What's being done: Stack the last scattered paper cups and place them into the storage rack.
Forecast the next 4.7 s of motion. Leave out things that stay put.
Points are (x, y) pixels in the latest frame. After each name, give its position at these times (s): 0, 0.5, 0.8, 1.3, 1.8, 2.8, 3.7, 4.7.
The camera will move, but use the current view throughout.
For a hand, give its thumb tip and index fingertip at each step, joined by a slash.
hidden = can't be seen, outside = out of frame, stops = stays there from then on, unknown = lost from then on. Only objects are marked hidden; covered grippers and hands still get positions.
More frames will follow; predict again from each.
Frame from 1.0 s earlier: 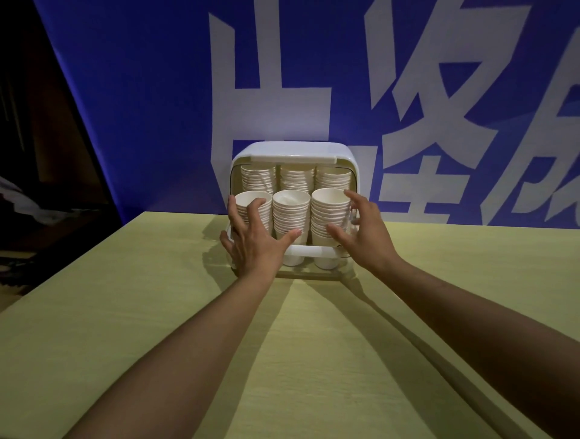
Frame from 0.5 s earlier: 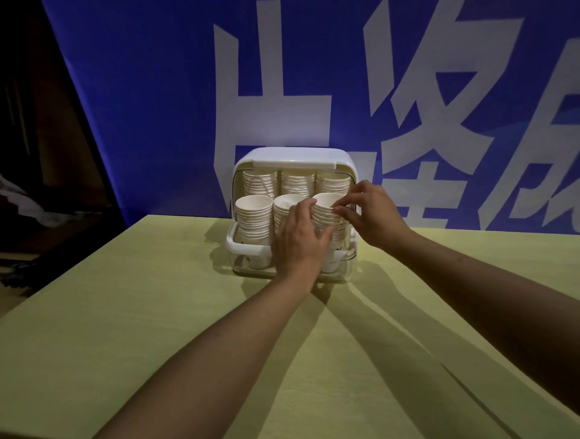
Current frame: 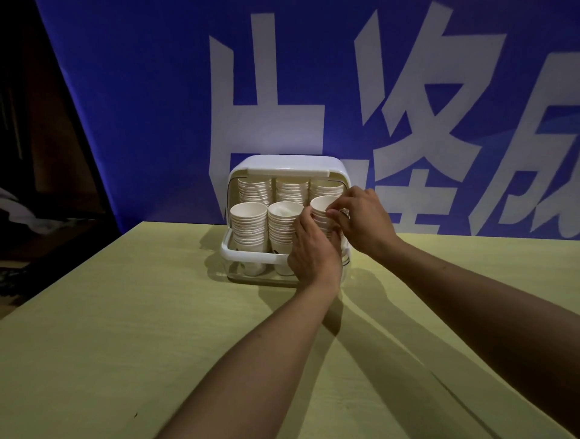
nested white paper cups with panda print: (324, 206) (327, 199) (329, 197) (276, 169) (319, 159) (322, 215) stops
single white paper cup: hidden (327, 210) (328, 208) (272, 184) (236, 157) (254, 212) stops
left hand: (334, 227)/(306, 204) (337, 224)/(307, 208) (333, 232)/(307, 211) (295, 188)/(251, 150) (257, 163)/(219, 141) (264, 225)/(263, 204) (252, 215)/(228, 186) (243, 193)/(228, 177)
right hand: (331, 209)/(331, 203) (334, 190)/(335, 184) (336, 192)/(335, 189) (287, 165)/(284, 167) (343, 149)/(341, 145) (323, 239)/(322, 208) (327, 218)/(340, 181) (325, 197)/(338, 175)

